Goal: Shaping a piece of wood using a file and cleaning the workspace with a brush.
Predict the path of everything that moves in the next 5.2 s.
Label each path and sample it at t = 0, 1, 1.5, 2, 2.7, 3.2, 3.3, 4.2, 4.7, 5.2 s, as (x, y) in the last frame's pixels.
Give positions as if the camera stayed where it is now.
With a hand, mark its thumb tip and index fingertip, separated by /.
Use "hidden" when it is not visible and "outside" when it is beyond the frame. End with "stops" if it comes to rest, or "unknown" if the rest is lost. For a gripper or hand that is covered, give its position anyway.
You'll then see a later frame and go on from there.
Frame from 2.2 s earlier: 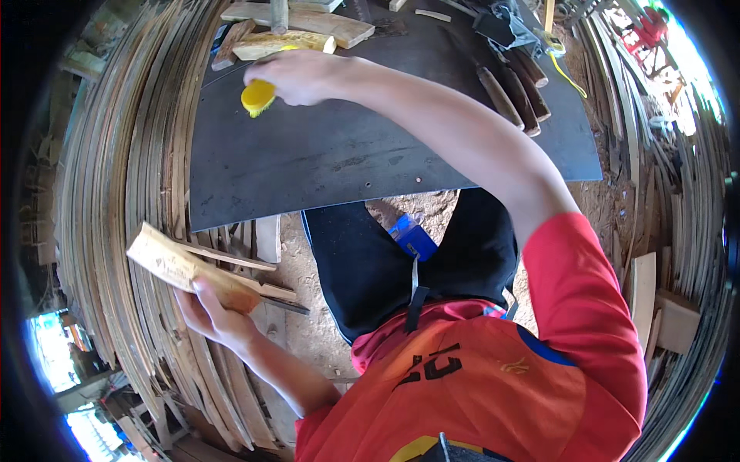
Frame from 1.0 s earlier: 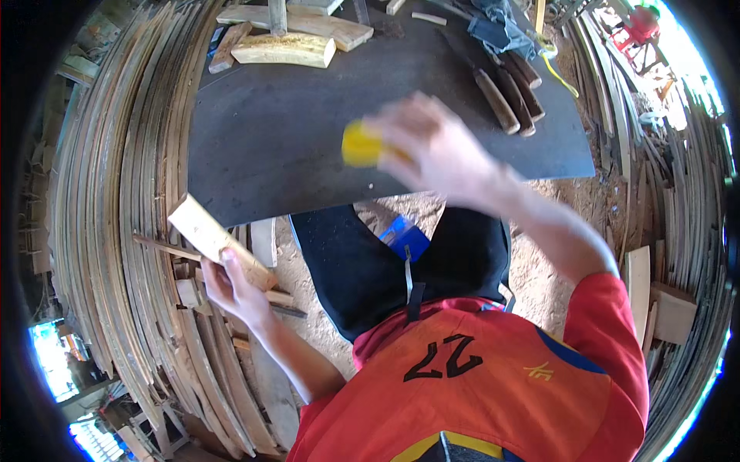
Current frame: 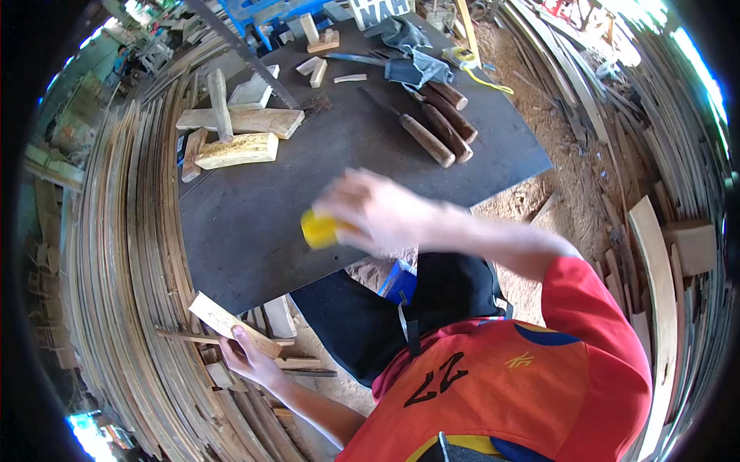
yellow scrub brush: (327, 226) (338, 144) (263, 224) (250, 299) (236, 202) (214, 206) (189, 201) (219, 334) (220, 322) (256, 355)
curved pale wood piece: (234, 326) (226, 315) (225, 336) (214, 375) (219, 372) (220, 354) (223, 348) (220, 376) (218, 394) (222, 421)
left hand: (232, 331)/(233, 330) (228, 321)/(227, 319) (226, 343)/(225, 338) (215, 378)/(213, 371) (220, 377)/(224, 374) (224, 354)/(227, 350) (229, 353)/(234, 349) (220, 381)/(221, 372) (212, 401)/(210, 395) (214, 425)/(214, 421)
right hand: (342, 232)/(326, 211) (337, 173)/(340, 144) (273, 238)/(279, 210) (257, 302)/(250, 280) (236, 229)/(233, 200) (219, 228)/(197, 200) (192, 222)/(185, 194) (217, 336)/(208, 315) (229, 333)/(215, 309) (264, 356)/(250, 338)

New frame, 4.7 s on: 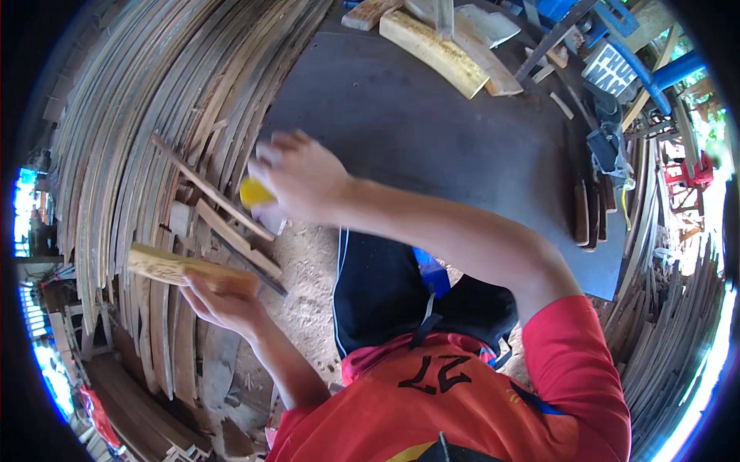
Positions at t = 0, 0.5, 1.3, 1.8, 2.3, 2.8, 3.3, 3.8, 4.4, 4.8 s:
yellow scrub brush: (258, 193) (273, 259) (537, 165) (552, 192) (552, 192) (550, 185) (569, 288) (562, 280) (568, 263) (518, 246)
curved pale wood piece: (191, 271) (176, 308) (220, 237) (224, 240) (237, 237) (243, 235) (296, 217) (349, 231) (414, 243) (401, 233)
left hand: (180, 279)/(177, 263) (169, 315)/(163, 297) (211, 241)/(195, 225) (218, 241)/(194, 224) (235, 238)/(205, 217) (245, 236)/(218, 215) (299, 223)/(276, 194) (360, 246)/(330, 204) (425, 268)/(405, 201) (413, 253)/(386, 197)
right hand: (261, 214)/(266, 176) (285, 268)/(282, 238) (520, 163)/(543, 153) (576, 225)/(588, 207) (582, 226)/(593, 216) (544, 193)/(557, 162) (569, 295)/(580, 270) (566, 293)/(575, 268) (569, 281)/(581, 271) (523, 278)/(540, 257)

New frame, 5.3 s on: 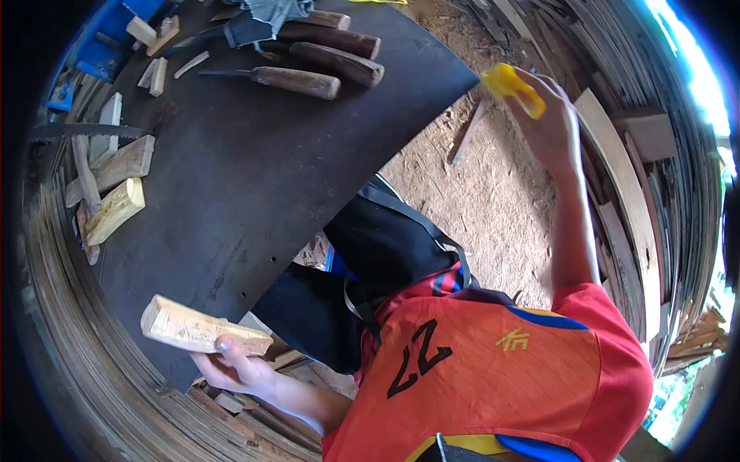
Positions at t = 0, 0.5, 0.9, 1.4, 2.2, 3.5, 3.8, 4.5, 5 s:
yellow scrub brush: (515, 90) (267, 138) (409, 24) (397, 41) stops
curved pale wood piece: (205, 329) (204, 293) (202, 192) (212, 163) (205, 152) (202, 140) (134, 186) (129, 185) (139, 182)
long metal file with cloth-wrapped handle: (222, 31) (222, 31) (222, 31) (222, 31) (209, 20) (216, 144) (209, 110) (142, 158) (147, 165)
left hand: (215, 338)/(182, 324) (221, 312)/(210, 318) (206, 218)/(188, 221) (209, 183)/(190, 181) (209, 173)/(189, 170) (182, 186)/(167, 179) (118, 186)/(100, 176) (122, 170)/(93, 166) (133, 177)/(104, 170)
right hand: (500, 99)/(506, 70) (307, 137)/(267, 91) (408, 24)/outside (275, 6)/outside (274, 9)/outside (262, 164)/(275, 164) (277, 144)/(282, 136) (223, 179)/(210, 154) (248, 189)/(230, 162)

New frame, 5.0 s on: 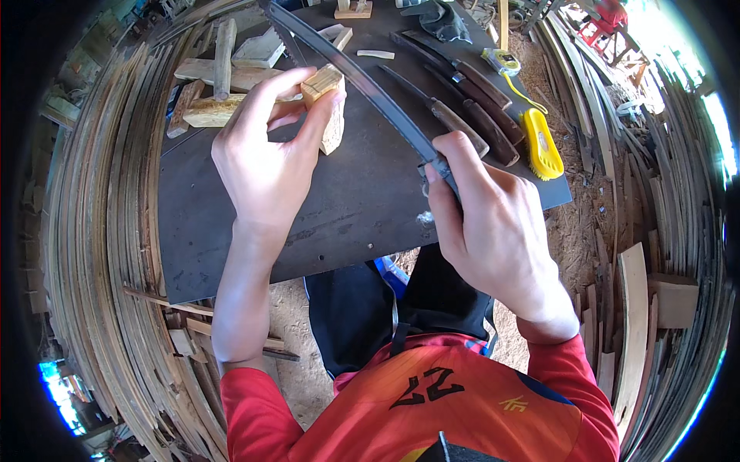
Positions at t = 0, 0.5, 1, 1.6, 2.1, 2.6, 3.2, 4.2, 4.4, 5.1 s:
curved pale wood piece: (328, 106) (335, 108) (339, 112) (354, 122) (353, 124) (348, 122) (346, 112) (333, 111) (341, 112) (384, 139)
long metal file with cloth-wrapped handle: (385, 104) (389, 113) (390, 129) (403, 125) (392, 124) (388, 128) (386, 123) (372, 120) (385, 120) (385, 97)
left hand: (325, 98)/(307, 69) (335, 107)/(317, 87) (345, 118)/(329, 96) (359, 127)/(341, 108) (359, 132)/(345, 109) (355, 128)/(345, 104) (355, 122)/(342, 96) (348, 122)/(335, 94) (342, 122)/(330, 95) (373, 144)/(369, 113)
right hand: (435, 180)/(439, 155) (443, 197)/(447, 176) (439, 227)/(452, 208) (449, 220)/(456, 203) (437, 211)/(443, 193) (435, 224)/(450, 208) (433, 218)/(446, 205) (415, 202)/(435, 185) (423, 208)/(437, 196) (421, 194)/(443, 178)

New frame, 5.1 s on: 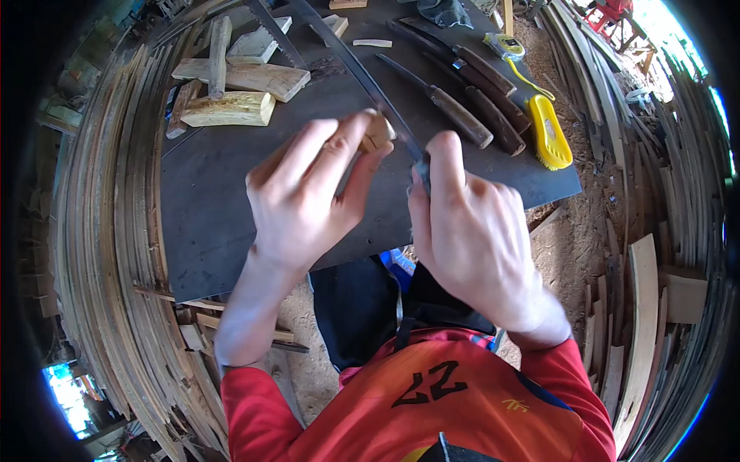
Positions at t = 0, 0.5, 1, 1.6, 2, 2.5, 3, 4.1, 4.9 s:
curved pale wood piece: (375, 133) (364, 115) (329, 101) (331, 107) (342, 121) (314, 107) (329, 100) (325, 103) (314, 105)
long metal file with cloth-wrapped handle: (372, 89) (369, 79) (361, 94) (355, 91) (350, 80) (352, 110) (362, 96) (373, 101) (339, 80)
left hand: (365, 139)/(356, 107) (366, 127)/(357, 95) (334, 103)/(312, 79) (348, 120)/(334, 92) (352, 127)/(337, 97) (307, 103)/(288, 83) (327, 101)/(308, 78) (322, 90)/(306, 72) (315, 85)/(295, 67)
right hand: (417, 189)/(439, 172) (408, 168)/(425, 146) (406, 186)/(424, 167) (403, 176)/(423, 157) (395, 164)/(415, 141) (410, 211)/(432, 194) (409, 186)/(426, 161) (416, 190)/(432, 170) (383, 154)/(399, 135)

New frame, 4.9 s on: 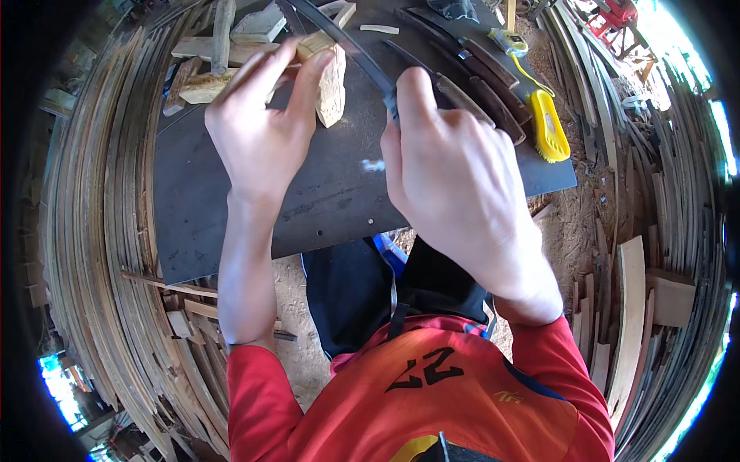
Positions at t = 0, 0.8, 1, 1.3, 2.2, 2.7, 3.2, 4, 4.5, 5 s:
curved pale wood piece: (326, 77) (352, 82) (343, 81) (328, 85) (321, 87) (327, 85) (305, 85) (335, 78) (323, 76) (321, 91)
long metal file with cloth-wrapped handle: (356, 53) (392, 74) (375, 70) (375, 83) (369, 76) (366, 65) (374, 89) (406, 78) (377, 74) (395, 60)
left hand: (329, 57)/(309, 39) (359, 85)/(340, 62) (346, 81)/(330, 59) (335, 82)/(315, 61) (318, 74)/(301, 58) (328, 73)/(311, 54) (289, 64)/(279, 49) (335, 49)/(317, 34) (319, 46)/(298, 36) (312, 95)/(291, 70)
right hand: (394, 129)/(412, 111) (440, 163)/(457, 146) (428, 161)/(449, 144) (431, 187)/(446, 161) (419, 167)/(434, 138) (416, 143)/(430, 126) (432, 186)/(445, 158) (458, 185)/(478, 166) (425, 167)/(443, 154) (422, 142)/(438, 134)

